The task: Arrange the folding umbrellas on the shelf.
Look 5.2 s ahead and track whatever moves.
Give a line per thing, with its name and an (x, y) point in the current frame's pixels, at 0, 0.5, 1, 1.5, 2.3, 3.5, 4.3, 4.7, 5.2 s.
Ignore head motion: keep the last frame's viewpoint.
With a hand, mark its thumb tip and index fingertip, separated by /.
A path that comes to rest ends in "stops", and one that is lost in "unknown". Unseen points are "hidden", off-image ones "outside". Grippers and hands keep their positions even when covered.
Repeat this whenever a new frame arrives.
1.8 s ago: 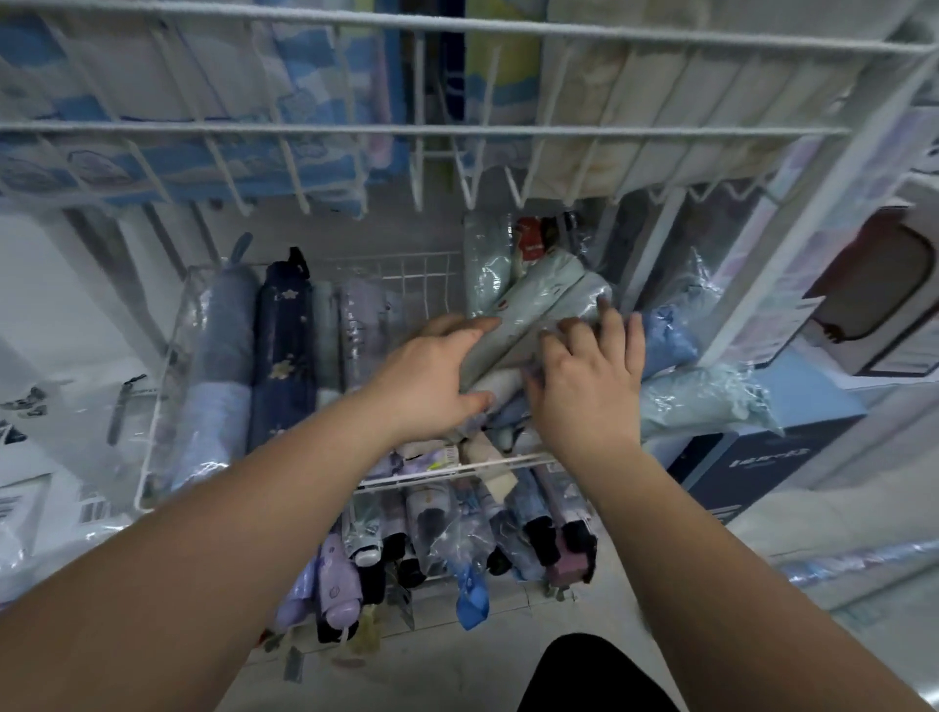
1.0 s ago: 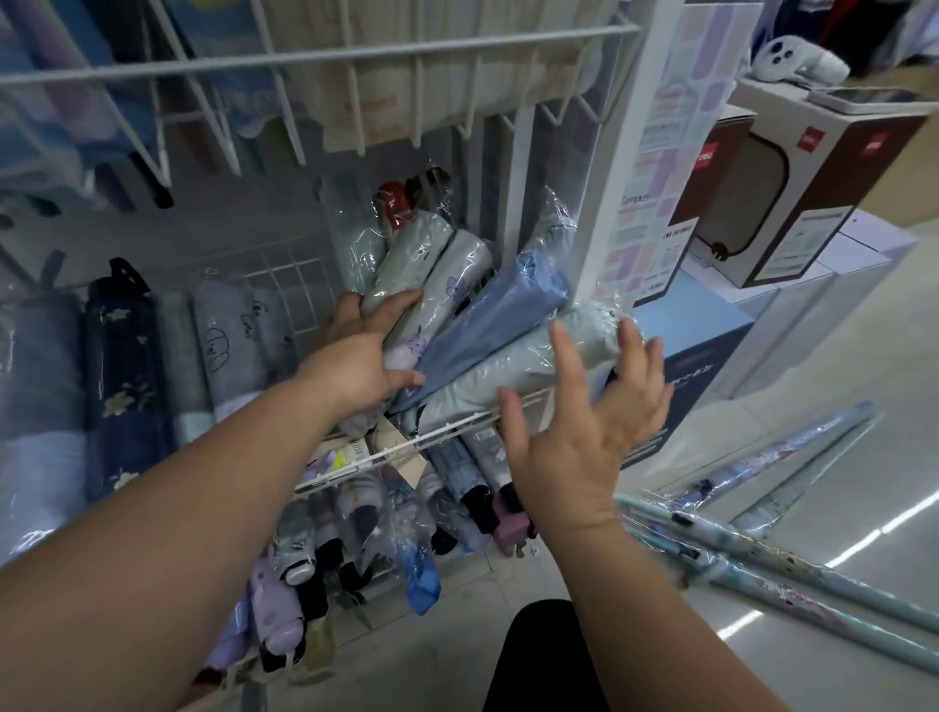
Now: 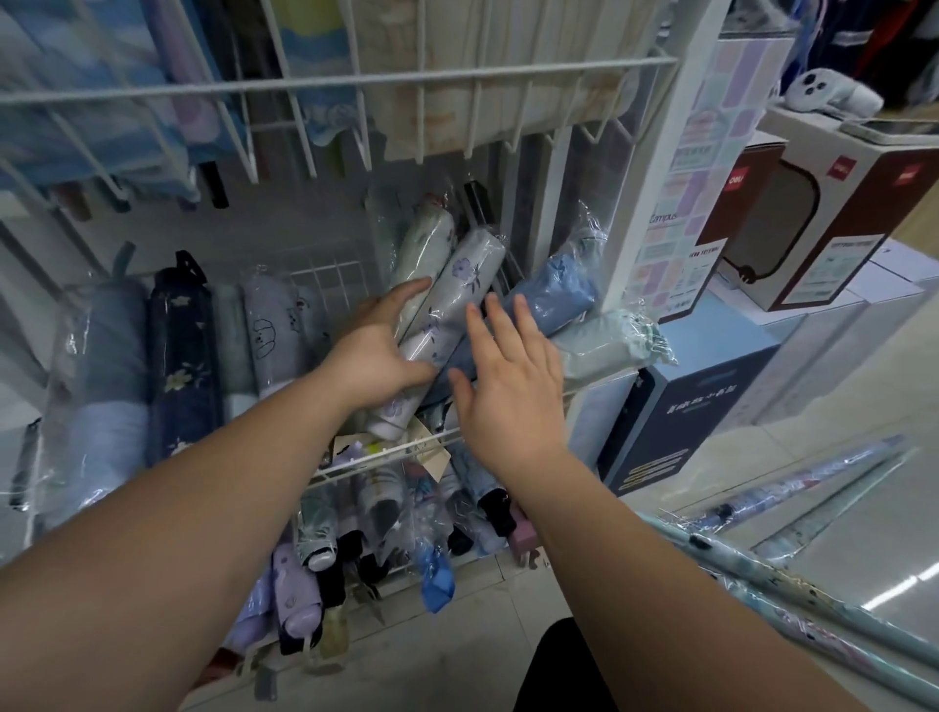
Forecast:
pale green printed folding umbrella: (417, 272) (337, 298) (333, 335) (355, 369) hidden hidden hidden hidden hidden
lilac-white printed folding umbrella: (437, 326) (380, 338) (387, 324) (391, 330) (319, 356) (322, 335) stops
blue folding umbrella: (528, 311) (528, 311) (528, 311) (528, 311) (528, 311) (501, 328) (526, 311) (387, 302) (249, 333)
mint folding umbrella with round handle: (584, 352) (584, 352) (584, 352) (584, 352) (584, 352) (584, 352) (555, 361) (487, 309) (387, 292)
left hand: (427, 370)/(430, 280) (379, 351)/(345, 267) (364, 395)/(358, 320) (384, 398)/(373, 347) (285, 404)/(254, 336) (465, 387)/(461, 306) (506, 348)/(508, 283) (397, 290)/(377, 249) (270, 288)/(222, 230)
right hand: (451, 366)/(474, 303) (387, 331)/(425, 281) (396, 339)/(397, 276) (402, 339)/(402, 277) (317, 375)/(336, 320) (504, 384)/(512, 366) (534, 361)/(586, 351) (466, 327)/(515, 270) (363, 263)/(386, 199)

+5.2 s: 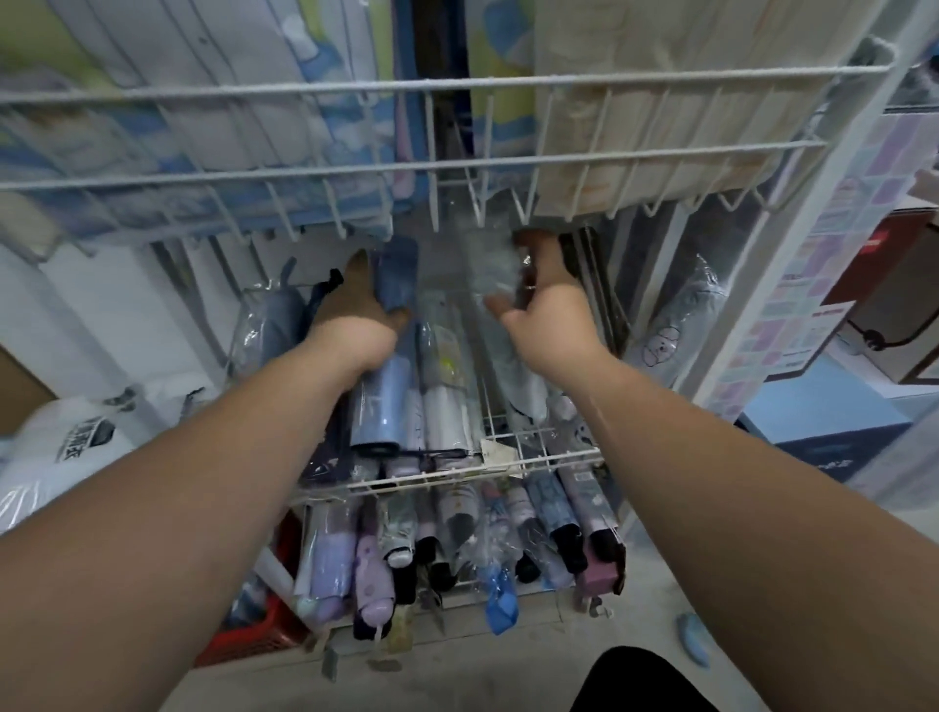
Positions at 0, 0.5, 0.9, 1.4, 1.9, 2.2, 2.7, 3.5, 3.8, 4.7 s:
blue folding umbrella: (386, 345) (392, 368) stops
mint folding umbrella with round handle: (506, 323) (417, 326) (379, 359) (328, 361) (345, 366) stops
slim mint green folding umbrella: (512, 297) (512, 297) (512, 297) (512, 297) (512, 297) (512, 297) (512, 297) (514, 304) (507, 311) (498, 371)
red-tipped Hello Kitty folding umbrella: (554, 303) (554, 303) (554, 303) (554, 303) (554, 303) (554, 303) (554, 303) (553, 298) (552, 303) (552, 380)
left hand: (406, 308)/(374, 257) (384, 395)/(328, 340) (331, 381)/(296, 345) (338, 365)/(307, 308) (445, 370)/(414, 313) (539, 361)/(517, 308) (529, 371)/(514, 317) (537, 352)/(503, 294) (524, 364)/(495, 294) (531, 411)/(499, 363)
right hand: (490, 295)/(517, 242) (405, 321)/(394, 261) (323, 290)/(352, 282) (329, 356)/(337, 306) (495, 354)/(505, 337) (552, 377)/(563, 348) (553, 386)/(555, 351) (554, 360)/(567, 321) (552, 369)/(552, 319) (540, 382)/(531, 333)

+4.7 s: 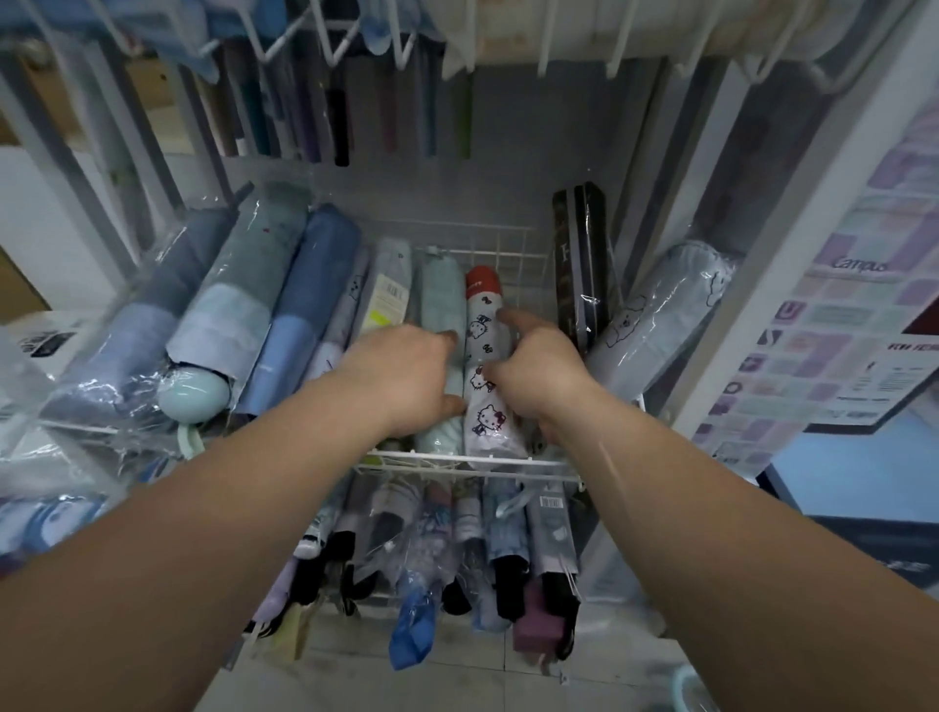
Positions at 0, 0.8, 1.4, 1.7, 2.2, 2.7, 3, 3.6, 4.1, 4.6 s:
red-tipped Hello Kitty folding umbrella: (487, 360) (513, 372) stops
light grey folding umbrella with dog print: (653, 323) (653, 323) (647, 334) (637, 325) (544, 339) (549, 390) stops
dark brown striped folding umbrella: (581, 267) (581, 267) (581, 267) (581, 267) (581, 267) (583, 282) (581, 289) (576, 284) (587, 314) (581, 352)
left hand: (469, 402)/(449, 338) (461, 413)/(458, 317) (585, 403)/(618, 311) (574, 381)/(597, 290) (542, 359)/(523, 270) (529, 372)/(519, 310) (562, 305)/(564, 247) (575, 303)/(554, 225) (578, 299)/(571, 215) (600, 377)/(583, 282)
right hand: (490, 367)/(495, 307) (482, 355)/(492, 314) (599, 394)/(631, 325) (602, 386)/(622, 317) (553, 373)/(549, 306) (582, 359)/(568, 322) (602, 313)/(598, 291) (601, 323)/(596, 290) (741, 363)/(758, 325) (718, 370)/(743, 319)

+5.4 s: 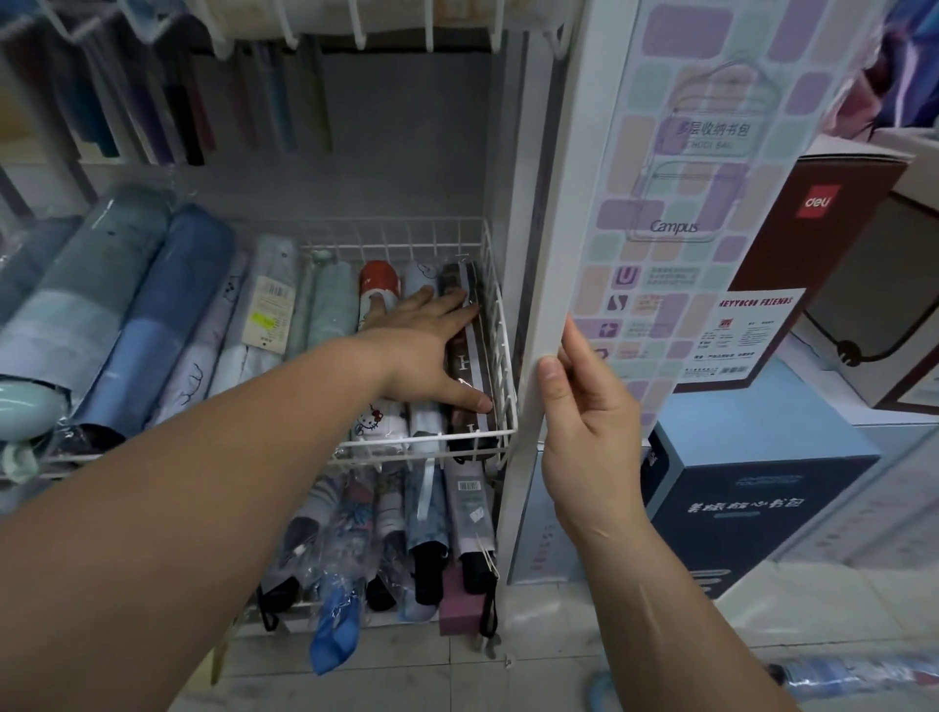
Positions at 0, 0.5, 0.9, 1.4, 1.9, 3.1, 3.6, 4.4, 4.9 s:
blue folding umbrella: (155, 323) (155, 323) (155, 323) (155, 323) (155, 323) (155, 323) (155, 323) (136, 313) (170, 269)
mint folding umbrella with round handle: (81, 305) (81, 305) (81, 305) (69, 314) (126, 269) (291, 341) (276, 314) stops
dark brown striped folding umbrella: (465, 357) (388, 319) stops
left hand: (493, 405)/(477, 299) (315, 349)/(305, 276) (37, 278)/(24, 223) (87, 340)/(48, 251) (132, 285)/(73, 184) (249, 391)/(255, 328) (158, 355)/(151, 297) (135, 409)/(124, 334) (189, 415)/(172, 325)
right hand: (541, 359)/(564, 307) (338, 337)/(335, 311) (114, 291)/(131, 273) (64, 289)/(99, 261) (123, 228)/(155, 170) (272, 350)/(295, 279) (253, 339)/(290, 273) (93, 295)/(174, 268) (176, 260)/(217, 202)

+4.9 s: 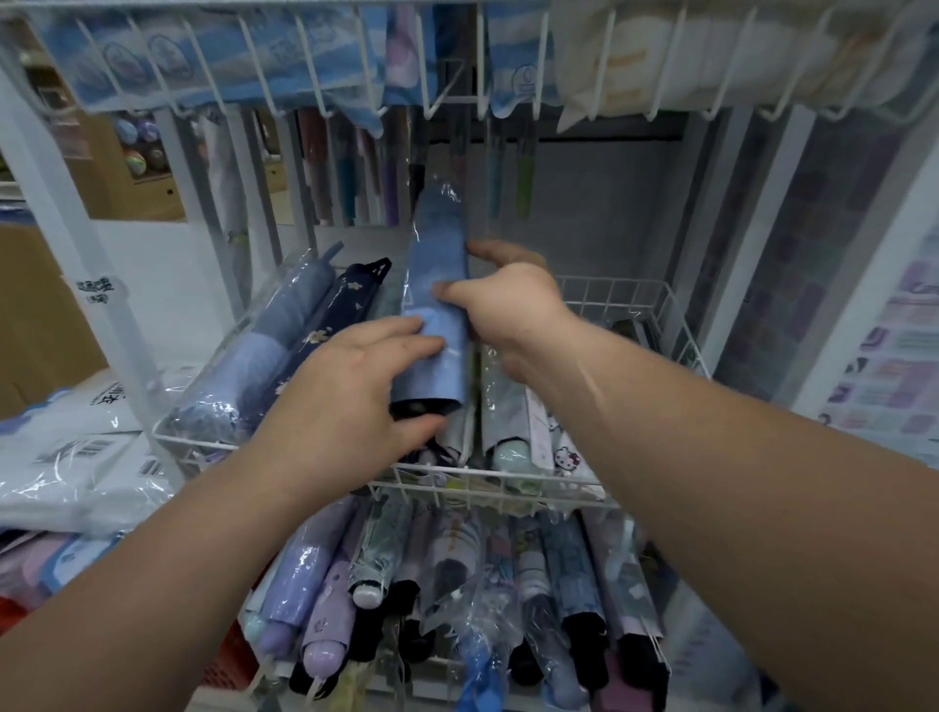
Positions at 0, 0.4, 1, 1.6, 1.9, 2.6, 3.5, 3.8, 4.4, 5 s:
blue folding umbrella: (434, 301) (592, 317) (569, 369) (549, 381) (542, 379) (546, 348) stops
navy floral folding umbrella: (335, 326) (335, 326) (335, 326) (335, 326) (335, 326) (312, 329) (362, 276) (548, 284) (604, 373) (598, 392)
left hand: (435, 430)/(433, 348) (606, 419)/(556, 329) (539, 426)/(542, 403) (516, 408)/(534, 337) (520, 400)/(529, 358) (329, 382)/(323, 347) (367, 364)/(349, 263) (565, 361)/(534, 279) (583, 426)/(564, 356) (520, 383)/(500, 334)
right hand: (433, 295)/(461, 251) (593, 308)/(610, 271) (564, 348)/(585, 324) (543, 372)/(565, 329) (532, 373)/(552, 332) (326, 328)/(353, 310) (364, 281)/(396, 243) (531, 270)/(553, 228) (582, 364)/(602, 319) (557, 342)/(581, 297)

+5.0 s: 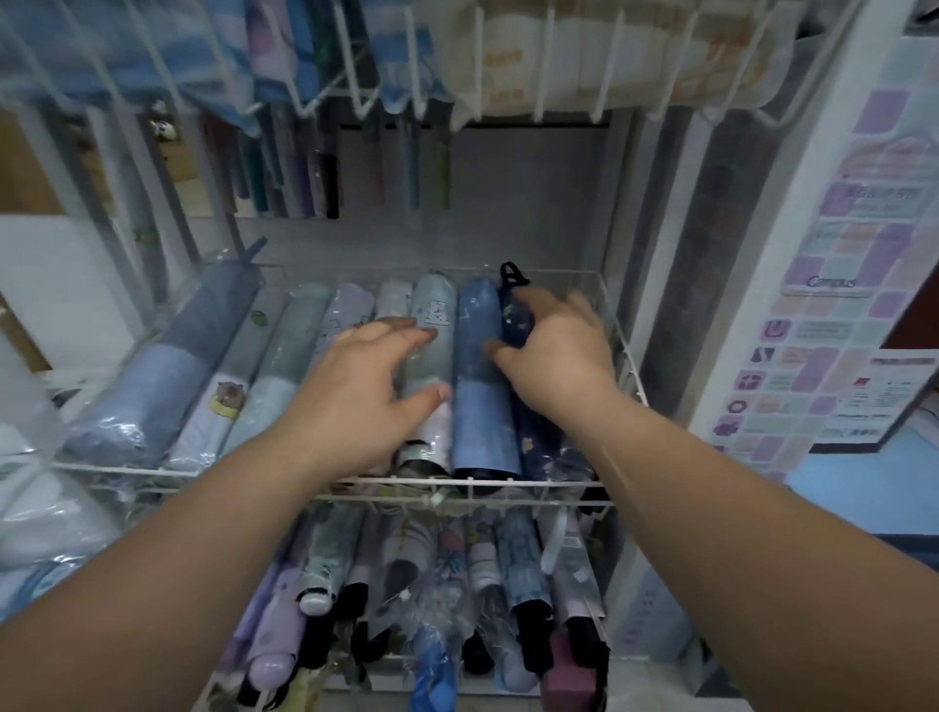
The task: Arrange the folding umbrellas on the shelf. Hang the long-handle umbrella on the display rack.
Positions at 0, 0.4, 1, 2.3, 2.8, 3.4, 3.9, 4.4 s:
navy floral folding umbrella: (531, 389) (531, 363) (531, 363) (531, 363) (531, 363) (531, 363) (531, 363) hidden
grey-blue two-tone folding umbrella: (164, 364) (170, 339) (186, 321) (586, 381) (576, 386) (580, 376) (580, 376) hidden
left hand: (446, 388)/(430, 335) (191, 364)/(154, 338) (213, 364)/(182, 291) (567, 439)/(553, 358) (558, 438)/(544, 350) (559, 416)/(539, 347) (819, 619)/(796, 578) outside
right hand: (488, 341)/(513, 293) (235, 329)/(258, 309) (202, 318)/(240, 284) (582, 355)/(569, 317) (578, 363)/(578, 343) (600, 396)/(603, 345) (896, 650)/(872, 623) outside

